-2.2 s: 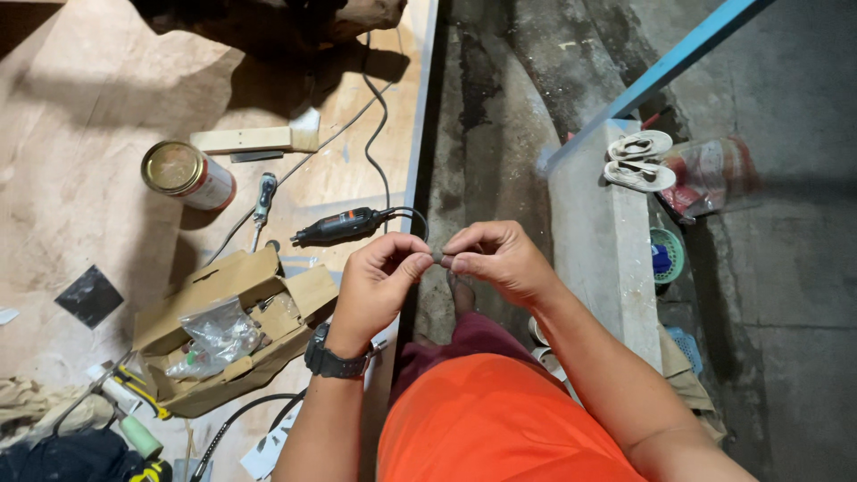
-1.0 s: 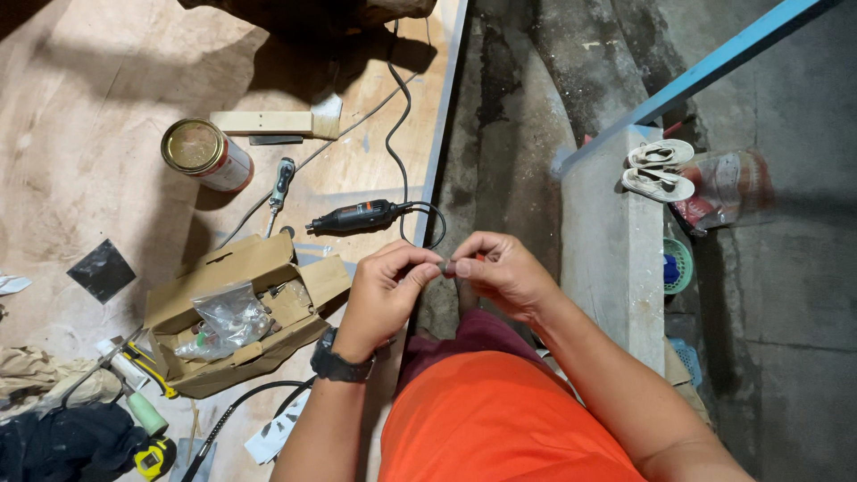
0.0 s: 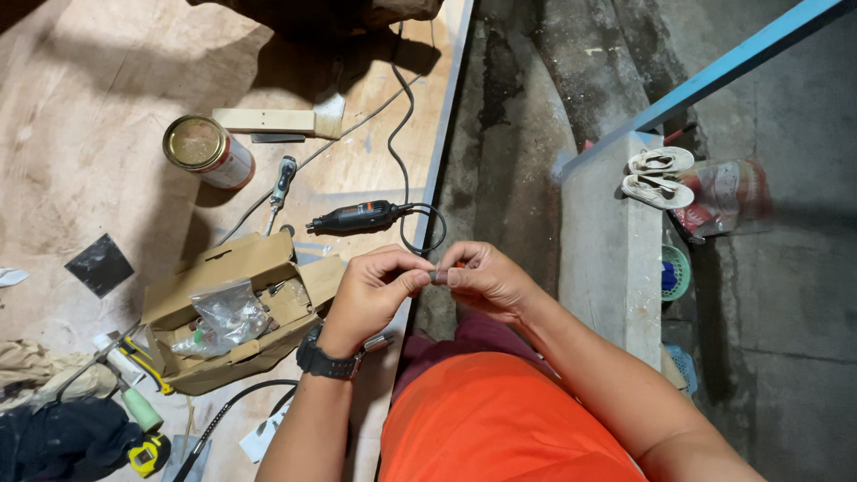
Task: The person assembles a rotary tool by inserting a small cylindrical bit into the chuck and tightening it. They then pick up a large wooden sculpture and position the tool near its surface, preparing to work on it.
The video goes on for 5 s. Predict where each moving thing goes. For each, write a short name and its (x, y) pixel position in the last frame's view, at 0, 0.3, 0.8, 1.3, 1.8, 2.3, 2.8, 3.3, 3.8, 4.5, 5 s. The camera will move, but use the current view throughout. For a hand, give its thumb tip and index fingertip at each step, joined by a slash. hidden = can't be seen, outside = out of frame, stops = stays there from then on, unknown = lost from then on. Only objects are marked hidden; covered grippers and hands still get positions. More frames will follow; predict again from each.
small sanding drum bit: (439, 277) (438, 283) (440, 271) (485, 255) (477, 256) (469, 261) (473, 259) (466, 252) (459, 252) (441, 281) (437, 277)
left hand: (431, 271)/(433, 268) (431, 279)/(434, 274) (434, 269)/(419, 240) (479, 260)/(483, 243) (476, 263)/(475, 246) (467, 264)/(466, 254) (471, 261)/(469, 253) (461, 254)/(460, 250) (453, 250)/(453, 248) (436, 273)/(443, 277) (433, 275)/(435, 275)
right hand: (443, 281)/(442, 269) (437, 283)/(440, 276) (447, 274)/(441, 257) (479, 269)/(484, 249) (476, 271)/(483, 249) (469, 270)/(473, 253) (474, 265)/(476, 254) (469, 263)/(467, 245) (463, 249)/(458, 240) (442, 286)/(441, 279) (441, 280)/(436, 280)

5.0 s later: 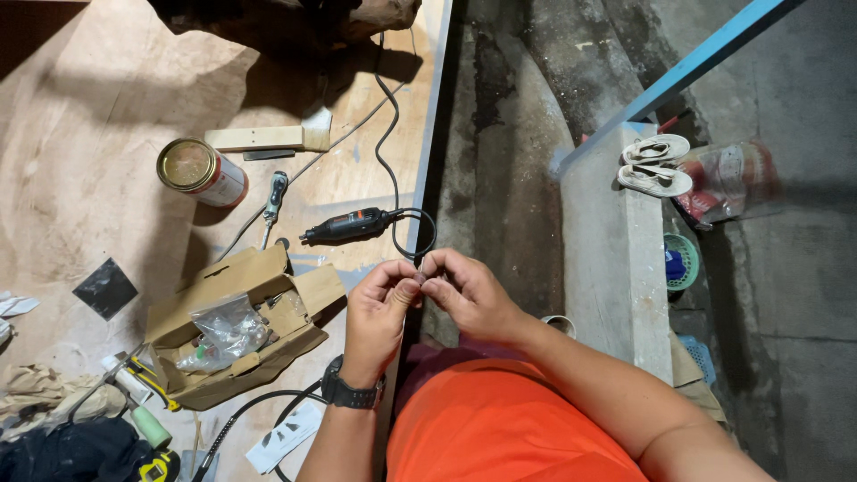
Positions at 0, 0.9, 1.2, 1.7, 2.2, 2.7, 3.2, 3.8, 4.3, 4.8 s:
small sanding drum bit: (419, 276) (422, 278) (419, 274) (416, 283) (414, 283) (406, 279) (401, 281) (407, 287) (408, 291) (409, 283)
left hand: (415, 275)/(419, 275) (410, 271)/(418, 270) (409, 267)/(415, 262) (411, 286)/(413, 272) (411, 287)/(412, 274) (396, 281)/(398, 271) (398, 288)/(394, 269) (406, 297)/(408, 280) (405, 296)/(407, 277) (401, 287)/(403, 266)

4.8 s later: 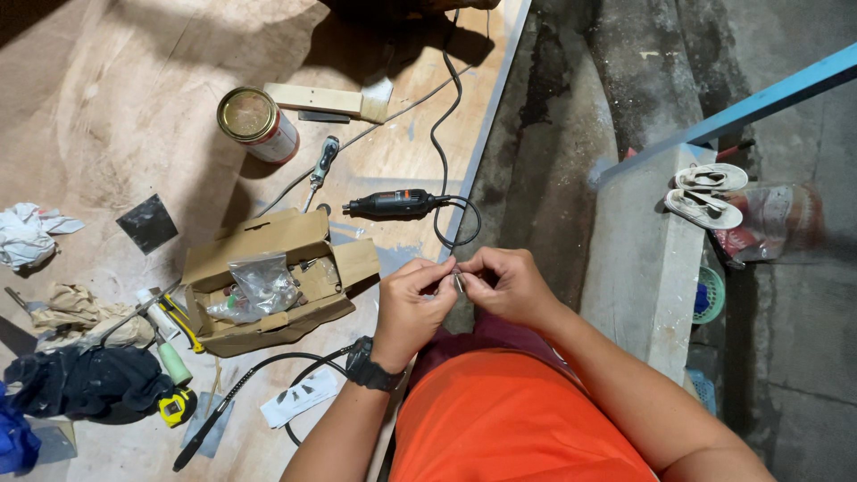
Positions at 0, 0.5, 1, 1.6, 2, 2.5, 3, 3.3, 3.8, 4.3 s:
small sanding drum bit: (457, 274) (447, 264) (439, 267) (441, 272) (412, 255) (413, 272) (422, 279) (422, 279) (423, 286) (418, 279)
left hand: (451, 278)/(456, 257) (443, 270)/(446, 251) (436, 273)/(437, 257) (438, 276)/(441, 261) (401, 263)/(404, 245) (417, 279)/(405, 261) (433, 283)/(421, 269) (431, 283)/(423, 270) (435, 291)/(428, 276) (430, 285)/(418, 271)
right hand: (463, 280)/(463, 273) (454, 265)/(449, 259) (445, 269)/(444, 270) (447, 274)/(449, 279) (431, 258)/(419, 251) (425, 272)/(415, 274) (429, 279)/(425, 278) (430, 284)/(431, 286) (430, 290)/(433, 292) (424, 284)/(422, 283)

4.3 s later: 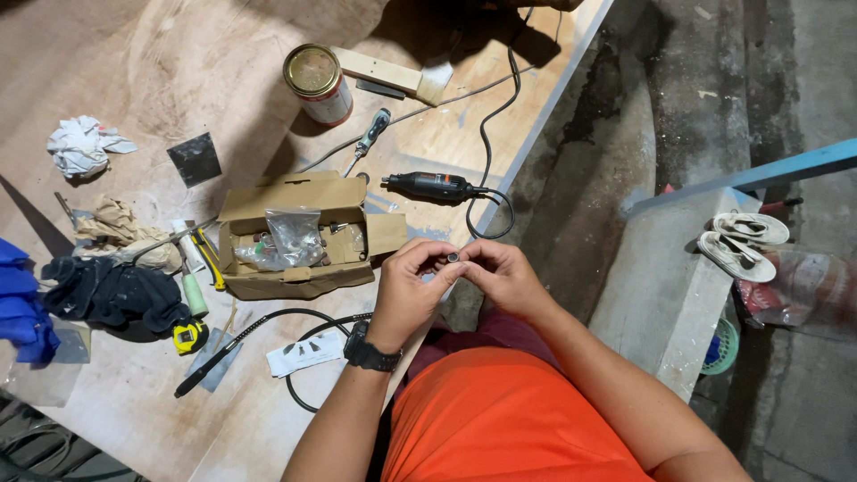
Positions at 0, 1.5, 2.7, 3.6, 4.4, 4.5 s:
small sanding drum bit: (453, 257) (398, 278) (396, 296) stops
small thin metal wrench: hidden (427, 253) hidden (409, 288) hidden hidden
left hand: (465, 264)/(455, 248) (403, 286)/(399, 269) (401, 300)/(394, 289) (407, 296)/(402, 287) (402, 299)/(399, 283) (401, 299)/(398, 278)
right hand: (456, 264)/(454, 263) (429, 249)/(428, 245) (411, 286)/(412, 289) (411, 289)/(411, 292) (450, 278)/(416, 246) (447, 276)/(424, 248)

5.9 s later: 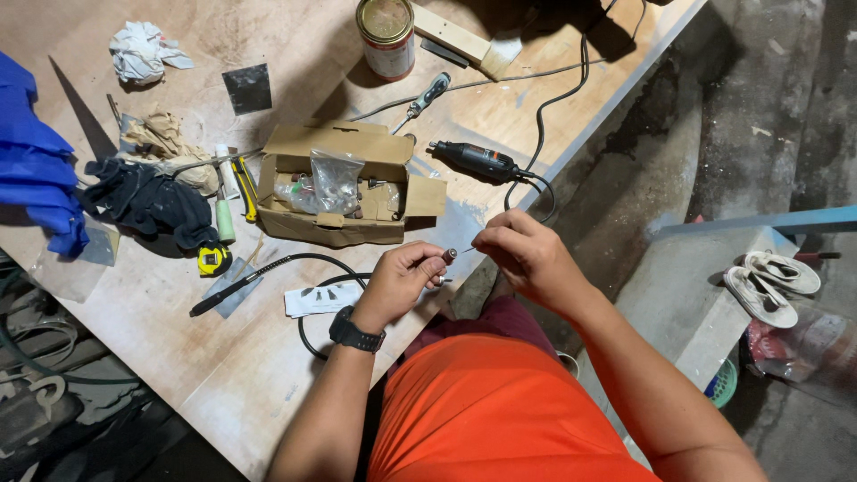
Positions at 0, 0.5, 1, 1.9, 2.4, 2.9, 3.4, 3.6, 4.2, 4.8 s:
left hand: (443, 259)/(450, 261) (444, 260)/(451, 260) (441, 267)/(445, 264) (431, 239)/(439, 250) (440, 236)/(444, 251) (442, 233)/(446, 247) stops
right hand: (481, 242)/(475, 244) (474, 244)/(466, 245) (471, 259)/(469, 257) (481, 256)/(473, 252) (484, 252)/(477, 248) (485, 247)/(480, 246) (488, 246)/(480, 253) (484, 245)/(478, 252) (482, 244)/(476, 249) (478, 256)/(475, 255)

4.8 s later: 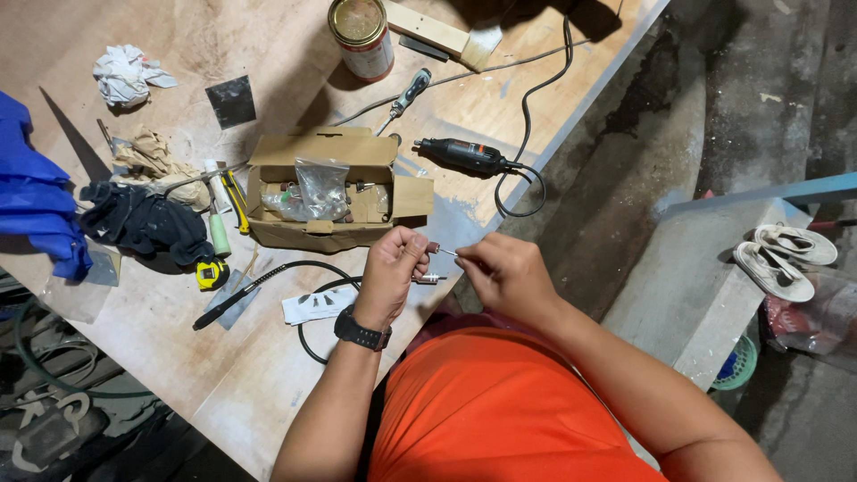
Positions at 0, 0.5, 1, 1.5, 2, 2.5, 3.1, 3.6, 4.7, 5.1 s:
right hand: (460, 257)/(456, 256) (453, 257)/(445, 253) (460, 255)/(455, 259) (457, 251)/(448, 248) (454, 243)/(445, 244) (452, 241)/(444, 240) (458, 245)/(449, 249) (453, 248)/(450, 255) (468, 237)/(456, 243) (471, 240)/(458, 245)

